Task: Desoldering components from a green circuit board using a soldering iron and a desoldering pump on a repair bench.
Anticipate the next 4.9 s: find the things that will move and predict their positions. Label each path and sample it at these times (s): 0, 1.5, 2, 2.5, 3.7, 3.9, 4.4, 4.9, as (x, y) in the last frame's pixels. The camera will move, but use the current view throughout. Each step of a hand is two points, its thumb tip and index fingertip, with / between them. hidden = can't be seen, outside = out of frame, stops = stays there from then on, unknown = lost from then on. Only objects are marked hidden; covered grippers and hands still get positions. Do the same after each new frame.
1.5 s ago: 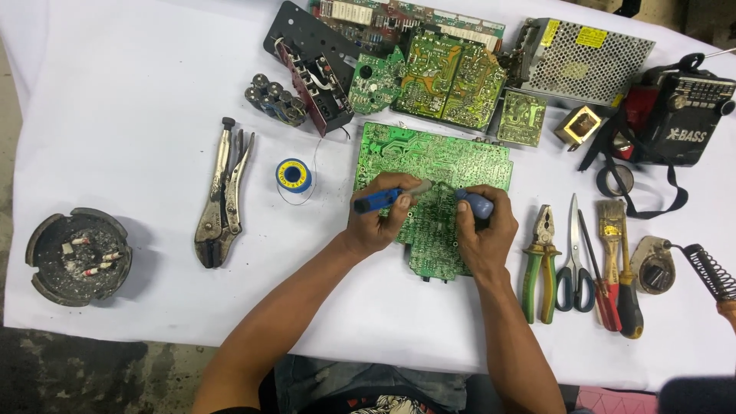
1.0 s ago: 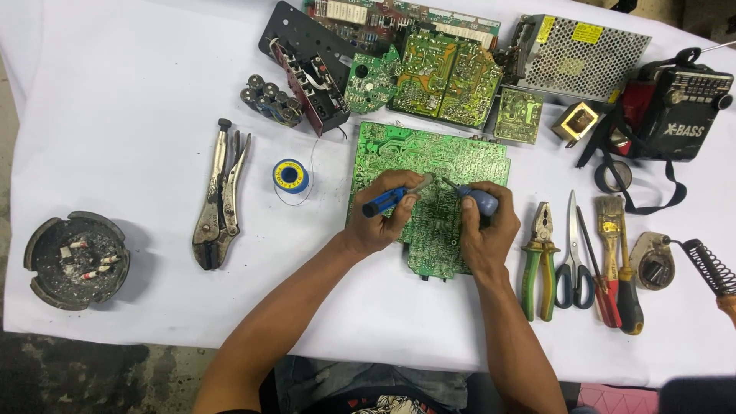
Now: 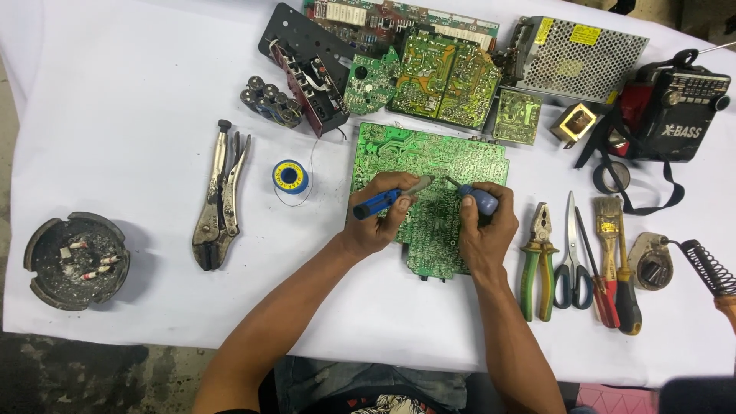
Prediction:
blue desoldering pump: (389, 198) (388, 191) (414, 182) (412, 184) (409, 184) (412, 180) (391, 167) (386, 170)
blue-handled soldering iron: (475, 197) (484, 196) (489, 187) (487, 186) (481, 187) (486, 188) (473, 172) (460, 177)
left hand: (405, 198)/(407, 185) (406, 193)/(410, 183) (434, 180)/(439, 174) (429, 183)/(431, 175) (427, 182)/(429, 175) (429, 176)/(430, 170) (408, 162)/(414, 160) (402, 165)/(407, 161)
right hand: (470, 196)/(478, 188) (481, 194)/(484, 187) (478, 187)/(485, 178) (480, 185)/(485, 178) (470, 187)/(482, 178) (477, 187)/(485, 180) (464, 171)/(469, 163) (453, 178)/(461, 170)

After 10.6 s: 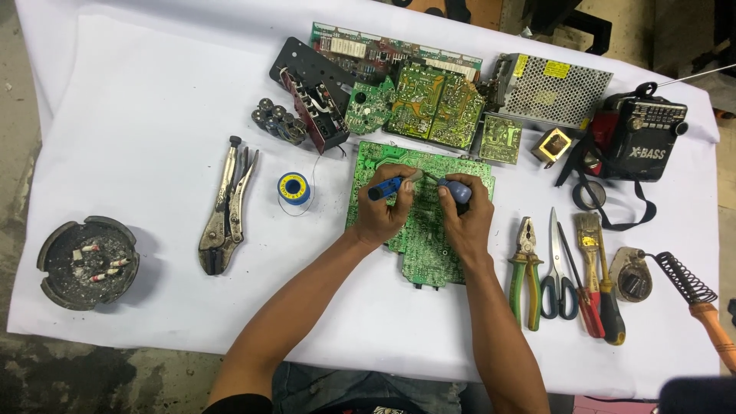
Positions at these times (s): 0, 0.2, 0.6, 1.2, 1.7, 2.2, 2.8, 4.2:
blue desoldering pump: (392, 185) (393, 187) (393, 187) (393, 189) (391, 188) (390, 187) (389, 182) (367, 191)
blue-handled soldering iron: (451, 187) (449, 186) (448, 186) (450, 188) (443, 186) (449, 191) (446, 188) (441, 198)
left hand: (404, 181)/(409, 174) (405, 181)/(408, 173) (405, 181)/(408, 174) (407, 181)/(409, 174) (404, 181)/(406, 175) (402, 181)/(407, 175) (405, 175)/(410, 172) (381, 186)/(386, 181)
right hand: (442, 186)/(450, 177) (440, 185)/(450, 174) (438, 188)/(447, 178) (439, 189)/(447, 180) (433, 191)/(443, 179) (440, 190)/(446, 182) (436, 189)/(444, 179) (432, 198)/(437, 189)

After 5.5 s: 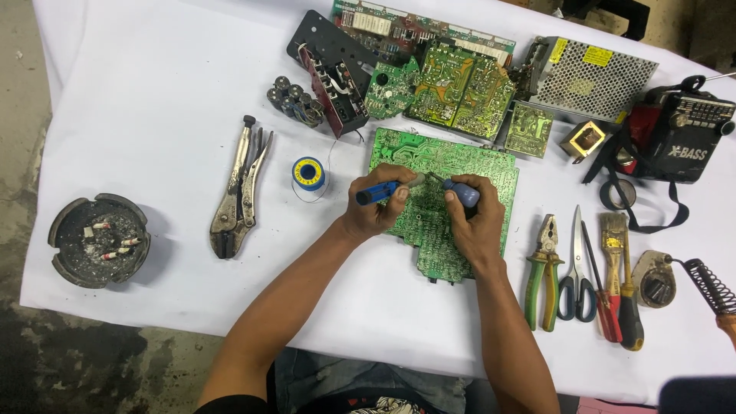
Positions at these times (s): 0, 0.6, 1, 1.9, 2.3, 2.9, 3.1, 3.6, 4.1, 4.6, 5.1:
blue desoldering pump: (386, 190) (388, 187) (391, 190) (393, 188) (395, 185) (392, 186) (397, 183) stops
blue-handled soldering iron: (458, 190) (463, 191) (464, 192) (461, 190) (463, 188) (469, 191) (474, 193) (477, 191) stops
left hand: (405, 185)/(408, 178) (407, 186)/(409, 181) (407, 190)/(409, 186) (410, 187)/(415, 181) (412, 183)/(416, 177) (406, 184)/(410, 173) (412, 180)/(419, 170) stops
right hand: (450, 190)/(458, 181) (456, 192)/(460, 185) (458, 191)/(462, 185) (455, 189)/(460, 182) (457, 187)/(463, 180) (462, 189)/(467, 182) (466, 190)/(471, 186) (471, 186)/(475, 181) (464, 185)/(470, 174) (466, 183)/(471, 177) (468, 186)/(474, 179)

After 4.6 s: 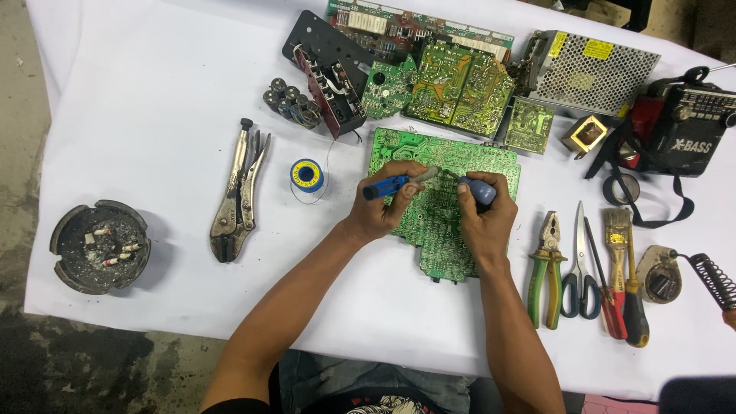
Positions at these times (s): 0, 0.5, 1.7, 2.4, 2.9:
blue-handled soldering iron: (474, 186) (478, 189) (490, 187) stops
right hand: (465, 184)/(470, 177) (468, 186)/(474, 179) (481, 182)/(485, 176) stops

